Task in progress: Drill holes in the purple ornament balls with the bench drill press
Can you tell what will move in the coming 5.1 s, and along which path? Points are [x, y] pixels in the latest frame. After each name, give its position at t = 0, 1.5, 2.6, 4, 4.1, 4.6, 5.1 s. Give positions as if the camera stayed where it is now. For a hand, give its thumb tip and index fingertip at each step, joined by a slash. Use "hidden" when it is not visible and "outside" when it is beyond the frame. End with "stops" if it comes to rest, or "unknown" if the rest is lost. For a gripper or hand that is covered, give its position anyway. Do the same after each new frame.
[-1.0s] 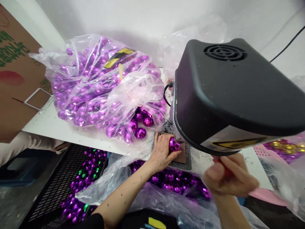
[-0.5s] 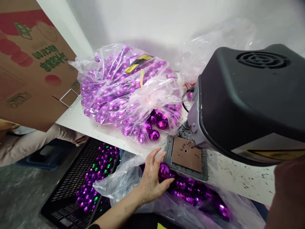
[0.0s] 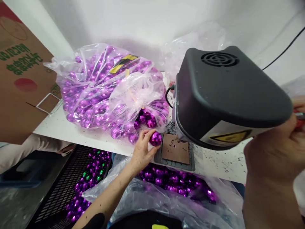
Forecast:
drill press feed lever with red grip: hidden hidden [260, 171] [284, 103] stops
purple ornament ball: [156, 139] [177, 146] [177, 146] hidden hidden hidden hidden
purple ornament ball: hidden hidden hidden [157, 136] [160, 138] [168, 142] [177, 145]
left hand: [157, 144]/[155, 130] [184, 151]/[180, 139] [182, 149]/[179, 138] [153, 131]/[156, 127] [155, 132]/[161, 130] [171, 144]/[168, 135] [180, 150]/[177, 138]

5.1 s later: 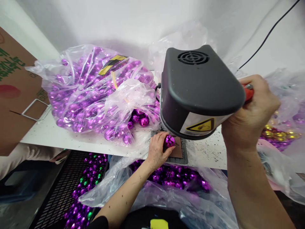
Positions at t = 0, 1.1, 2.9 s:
drill press feed lever with red grip: [247, 93] [230, 158] hidden
purple ornament ball: [170, 141] [170, 141] [147, 155]
left hand: [173, 146]/[169, 134] [175, 147]/[173, 136] [154, 156]/[151, 140]
right hand: [223, 83]/[225, 94] [210, 145]/[213, 145] [234, 103]/[227, 103]

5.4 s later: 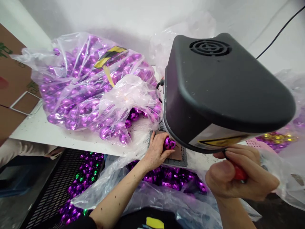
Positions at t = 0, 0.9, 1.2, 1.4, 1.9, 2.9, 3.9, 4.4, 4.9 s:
drill press feed lever with red grip: [237, 171] [228, 169] [289, 113] [287, 117] [277, 96] [273, 95] [279, 96] [278, 150] [235, 170]
purple ornament ball: [170, 144] [169, 144] [157, 153] [142, 168] hidden hidden hidden hidden hidden
purple ornament ball: hidden hidden hidden hidden hidden [162, 141] [170, 142] stops
left hand: [172, 148]/[173, 137] [174, 148]/[172, 137] [161, 160]/[158, 142] [149, 169]/[150, 145] [142, 115]/[140, 107] [165, 146]/[163, 134] [177, 149]/[173, 138] stops
right hand: [217, 156]/[216, 152] [208, 152]/[209, 150] [281, 91]/[246, 104] [288, 98]/[245, 102] [250, 80]/[240, 94] [244, 82]/[242, 94] [254, 78]/[241, 94] [243, 133]/[231, 131] [218, 160]/[216, 156]

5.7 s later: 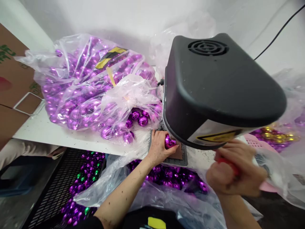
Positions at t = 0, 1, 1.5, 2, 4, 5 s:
drill press feed lever with red grip: [229, 167] [269, 93] [272, 93] [272, 91] [233, 166] [208, 155]
purple ornament ball: [142, 121] [143, 119] [146, 133] [155, 143] [170, 141] [171, 140]
left hand: [177, 145]/[173, 135] [146, 121]/[144, 115] [141, 130]/[147, 123] [154, 140]/[158, 136] [176, 145]/[174, 137] [176, 146]/[172, 136]
right hand: [212, 152]/[208, 147] [247, 78]/[234, 95] [246, 78]/[236, 93] [248, 76]/[240, 95] [216, 155]/[214, 154] [198, 149]/[196, 150]

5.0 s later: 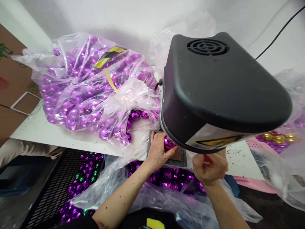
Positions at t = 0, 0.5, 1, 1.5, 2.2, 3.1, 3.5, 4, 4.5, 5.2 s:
drill press feed lever with red grip: [208, 158] [285, 111] [279, 111] [272, 99] [270, 97] [270, 97] [275, 101] [237, 172] [230, 171] [274, 141]
purple ornament ball: [170, 142] [157, 157] hidden hidden hidden hidden hidden hidden hidden hidden
purple ornament ball: hidden hidden hidden hidden [155, 143] [168, 143] stops
left hand: [175, 148]/[171, 138] [163, 161]/[161, 148] [150, 137]/[152, 136] unknown
right hand: [197, 152]/[196, 153] [262, 90]/[237, 105] [250, 89]/[236, 104] [238, 86]/[233, 100] [238, 83]/[235, 98] [236, 84]/[237, 99] [248, 86]/[236, 102] [214, 157]/[215, 153] [207, 161]/[210, 154] unknown

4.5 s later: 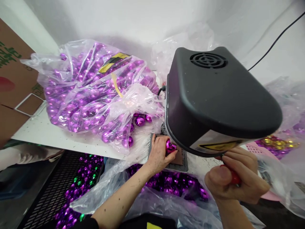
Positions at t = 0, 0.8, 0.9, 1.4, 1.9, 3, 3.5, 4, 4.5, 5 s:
drill press feed lever with red grip: [232, 175] [273, 146] [282, 140] [278, 117] [273, 110] [272, 105] [270, 156] [235, 176] [229, 175] [222, 172]
purple ornament ball: [140, 120] [140, 120] [140, 120] [140, 120] [139, 121] [169, 146] stops
left hand: [177, 152]/[174, 140] [175, 150]/[173, 139] [175, 150]/[172, 139] [150, 159]/[149, 145] [148, 125]/[146, 119] [174, 152]/[170, 140] [175, 152]/[175, 142] stops

